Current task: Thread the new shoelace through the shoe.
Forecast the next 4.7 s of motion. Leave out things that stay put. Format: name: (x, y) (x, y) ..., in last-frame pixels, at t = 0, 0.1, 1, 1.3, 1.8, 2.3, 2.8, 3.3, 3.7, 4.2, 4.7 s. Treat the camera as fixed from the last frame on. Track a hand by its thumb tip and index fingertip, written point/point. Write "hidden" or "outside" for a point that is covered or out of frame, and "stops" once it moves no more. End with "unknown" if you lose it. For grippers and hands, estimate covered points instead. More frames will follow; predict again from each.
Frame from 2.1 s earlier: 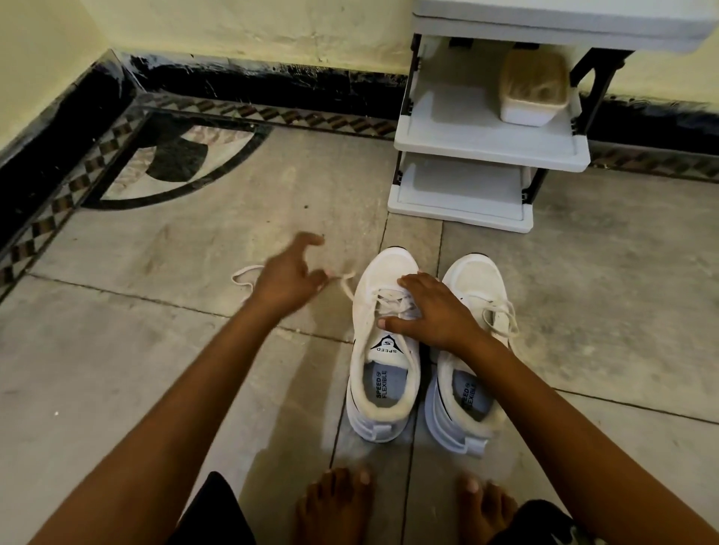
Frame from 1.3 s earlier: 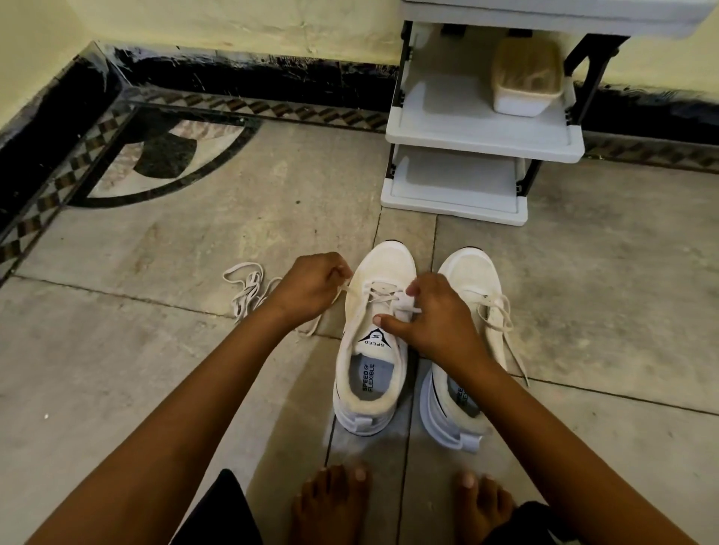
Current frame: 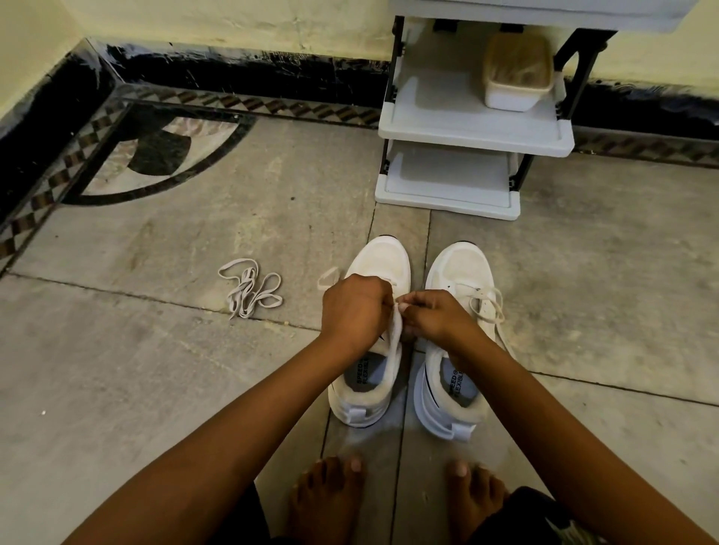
white shoelace: (393, 301) (393, 301) (400, 306) (383, 294) (392, 303) (389, 301) (394, 298) (398, 308) (399, 303) (421, 315) (410, 292)
white sneaker: (372, 333) (372, 332) (368, 342) (367, 342) (367, 337) (368, 339) (367, 336) (368, 338) (368, 339) (370, 348) (370, 348)
left hand: (384, 295)/(393, 292) (380, 293)/(388, 284) (355, 327)/(341, 324) (356, 324)/(336, 328) (357, 323)/(337, 326) (357, 324)/(338, 332) (358, 322)/(345, 323) (367, 321)/(344, 317) (366, 319)/(348, 308) (385, 248)/(414, 249) (349, 258)/(368, 274)
right hand: (397, 304)/(388, 308) (398, 307)/(387, 305) (515, 131)/(516, 139) (385, 290)/(398, 290) (452, 196)/(451, 214) (407, 251)/(414, 271) (406, 290)/(416, 308) (427, 290)/(425, 298) (422, 281)/(415, 274) (429, 177)/(403, 174) (498, 150)/(496, 153)

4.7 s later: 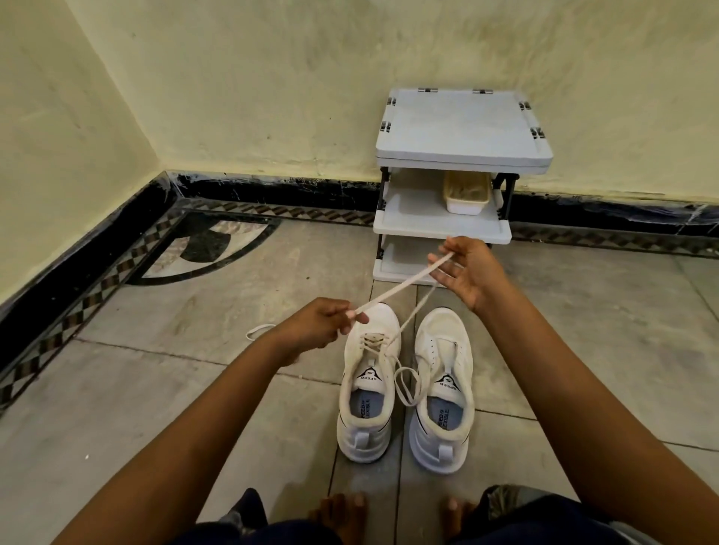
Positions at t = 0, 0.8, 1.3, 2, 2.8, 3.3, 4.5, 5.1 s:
white shoelace: (395, 334) (380, 345) (370, 347) (362, 343) (363, 347) (366, 346) (365, 342) (352, 338)
left hand: (352, 310)/(366, 322) (358, 328)/(357, 319) (354, 359)/(353, 358) (343, 359)/(358, 353) (355, 358)/(361, 354) (348, 345)/(353, 348) (330, 318)/(326, 297) (329, 310)/(334, 325)
right hand: (445, 240)/(443, 242) (366, 324)/(364, 308) (369, 348)/(370, 348) (359, 351)/(370, 353) (364, 355)/(362, 361) (358, 366)/(372, 333) (357, 375)/(383, 329) (357, 376)/(383, 332)

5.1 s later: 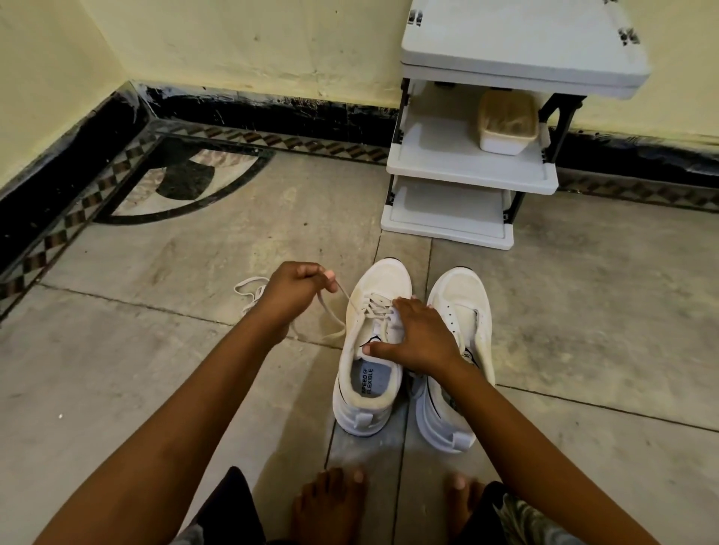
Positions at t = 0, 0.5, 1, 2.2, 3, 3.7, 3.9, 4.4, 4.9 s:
white shoelace: (357, 305) (375, 307) (391, 313) (390, 311) (383, 314) (380, 310) (381, 312) (388, 316) (390, 317)
left hand: (330, 269)/(336, 288) (332, 300)/(355, 292) (382, 315)/(383, 315) (379, 320)/(385, 321) (351, 340)/(341, 313) (350, 358)/(327, 316) (352, 363)/(329, 328) (355, 352)/(344, 312) (345, 340)/(331, 330)
right hand: (361, 345)/(393, 294) (373, 341)/(395, 320) (401, 336)/(394, 337) (399, 331)/(393, 331) (411, 325)/(413, 321) (400, 299)/(402, 308) (403, 306)/(399, 321) (405, 293)/(412, 301) (415, 271)/(406, 290)

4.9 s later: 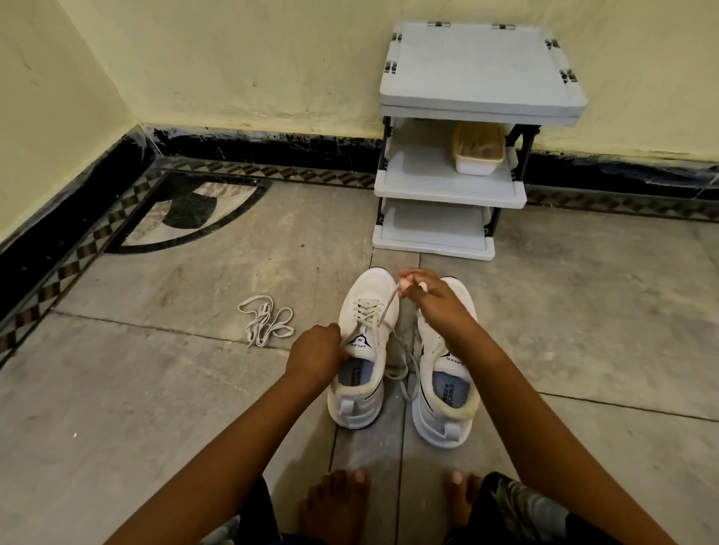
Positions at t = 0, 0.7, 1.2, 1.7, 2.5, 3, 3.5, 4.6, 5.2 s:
white shoelace: (382, 320) (383, 326) (385, 326) (392, 310) (375, 311) (362, 313) stops
left hand: (343, 347)/(329, 339) (351, 337)/(350, 325) (350, 340)/(348, 329) (381, 296)/(389, 316) (352, 296)/(355, 280) (349, 315)/(352, 311) (353, 341)/(344, 324) (341, 327)/(353, 328) (348, 327)/(354, 327)
right hand: (402, 279)/(394, 295) (399, 321)/(392, 313) (409, 265)/(410, 268) (422, 214)/(407, 224) (382, 287)/(373, 269) (362, 313)/(361, 322) (376, 313)/(371, 316) (354, 327)/(354, 331) (367, 334)/(369, 320)

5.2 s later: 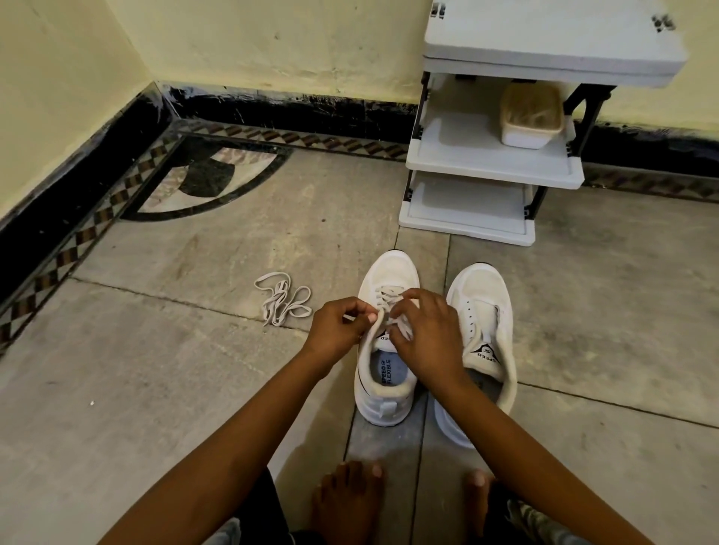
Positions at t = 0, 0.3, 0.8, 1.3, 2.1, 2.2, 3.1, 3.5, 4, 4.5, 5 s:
white shoelace: (389, 301) (384, 300) (387, 302) (389, 309) (379, 303) (367, 294) (384, 304) (382, 299) (389, 305) (401, 306) (402, 306)
left hand: (371, 314)/(377, 315) (373, 315)/(377, 315) (371, 314)/(378, 312) (361, 306)/(366, 309) (354, 279)/(357, 289) (307, 214)/(305, 227) (342, 292)/(343, 281) (375, 255)/(389, 245) (375, 290)/(384, 295) (398, 313)/(400, 314) (396, 315)/(398, 312)
right hand: (391, 323)/(393, 307) (389, 322)/(383, 310) (390, 320)/(386, 310) (381, 328)/(401, 281) (381, 339)/(404, 291) (379, 340)/(404, 290) (381, 341)/(404, 303) (373, 313)/(370, 314) (389, 329)/(405, 315) (411, 325)/(409, 325) (410, 332)/(406, 323)

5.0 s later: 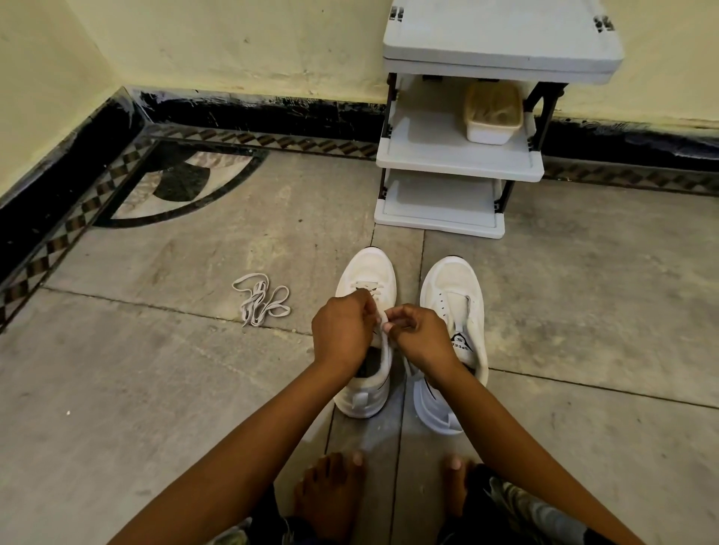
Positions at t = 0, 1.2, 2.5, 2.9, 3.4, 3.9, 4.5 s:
white shoelace: (375, 299) (370, 304) (363, 312) (373, 312) (373, 323) (375, 315) (370, 309)
left hand: (369, 309)/(372, 306) (365, 310)/(356, 302) (340, 348)/(319, 331) (349, 342)/(329, 322) (348, 336)/(336, 320) (350, 339)/(336, 320) (365, 270)/(386, 292)
right hand: (384, 324)/(380, 315) (376, 326)/(381, 318) (377, 313)/(387, 321) (426, 248)/(413, 263) (393, 336)/(397, 350) (385, 297)/(382, 285) (408, 198)/(399, 203)

